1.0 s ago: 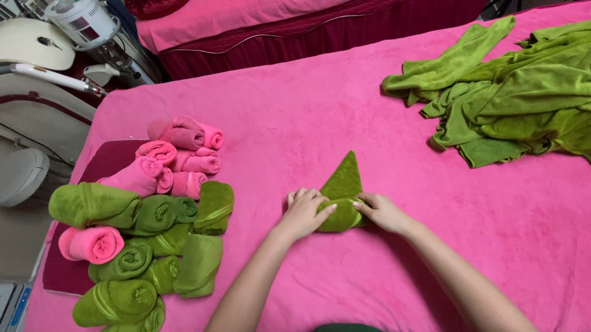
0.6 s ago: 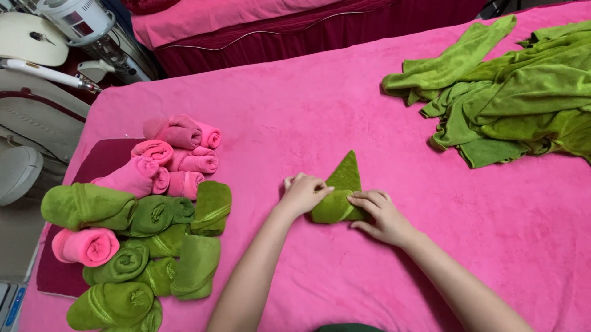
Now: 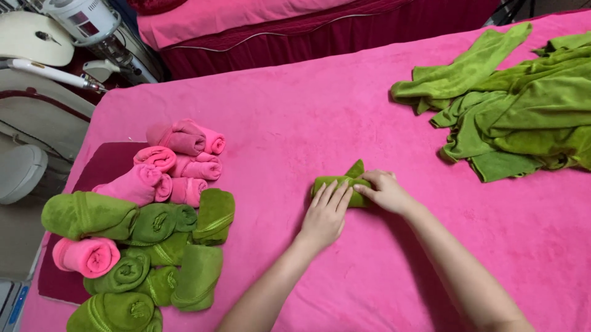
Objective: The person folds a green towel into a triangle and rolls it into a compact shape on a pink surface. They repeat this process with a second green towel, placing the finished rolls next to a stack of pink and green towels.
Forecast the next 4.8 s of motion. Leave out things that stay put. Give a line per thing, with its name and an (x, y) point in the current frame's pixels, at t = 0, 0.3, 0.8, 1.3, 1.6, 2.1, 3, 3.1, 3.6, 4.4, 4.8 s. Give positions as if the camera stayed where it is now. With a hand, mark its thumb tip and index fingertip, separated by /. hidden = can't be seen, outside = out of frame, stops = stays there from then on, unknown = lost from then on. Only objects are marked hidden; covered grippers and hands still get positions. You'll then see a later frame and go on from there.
green towel: (344, 190) (343, 179) (355, 203) (345, 239) (342, 246) (348, 250) (369, 255) (369, 253) (376, 259) (380, 253) (383, 246)
left hand: (341, 209)/(349, 188) (338, 194)/(347, 166) (372, 222)/(353, 188) (359, 258)/(335, 224) (354, 267)/(345, 243) (357, 267)/(349, 251) (371, 272)/(373, 262) (370, 270)/(372, 262) (385, 278)/(385, 266) (386, 270)/(389, 270) (390, 278)/(364, 232)
right hand: (354, 186)/(355, 184) (378, 173)/(378, 163) (372, 220)/(385, 201) (357, 235)/(354, 236) (356, 250)/(353, 252) (363, 242)/(366, 240) (376, 280)/(378, 262) (375, 277)/(377, 256) (381, 282)/(382, 280) (378, 285)/(393, 284) (387, 267)/(383, 263)

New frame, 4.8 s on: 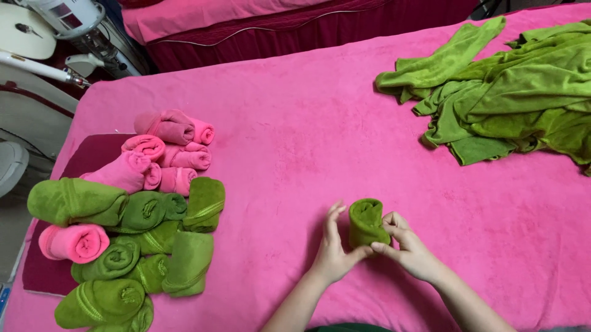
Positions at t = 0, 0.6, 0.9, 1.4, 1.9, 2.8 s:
green towel: (368, 225) (374, 222) (373, 231) (367, 222) (354, 230) (192, 216)
left hand: (375, 254)/(350, 212) (375, 251)/(356, 205) (377, 261)/(358, 216) (378, 255)/(345, 207) (355, 230)/(341, 222) (217, 229)/(176, 212)
right hand: (372, 246)/(369, 242) (392, 220)/(402, 194) (379, 199)/(383, 185) (392, 192)/(380, 199) (370, 194)/(374, 211) (381, 209)/(374, 194)

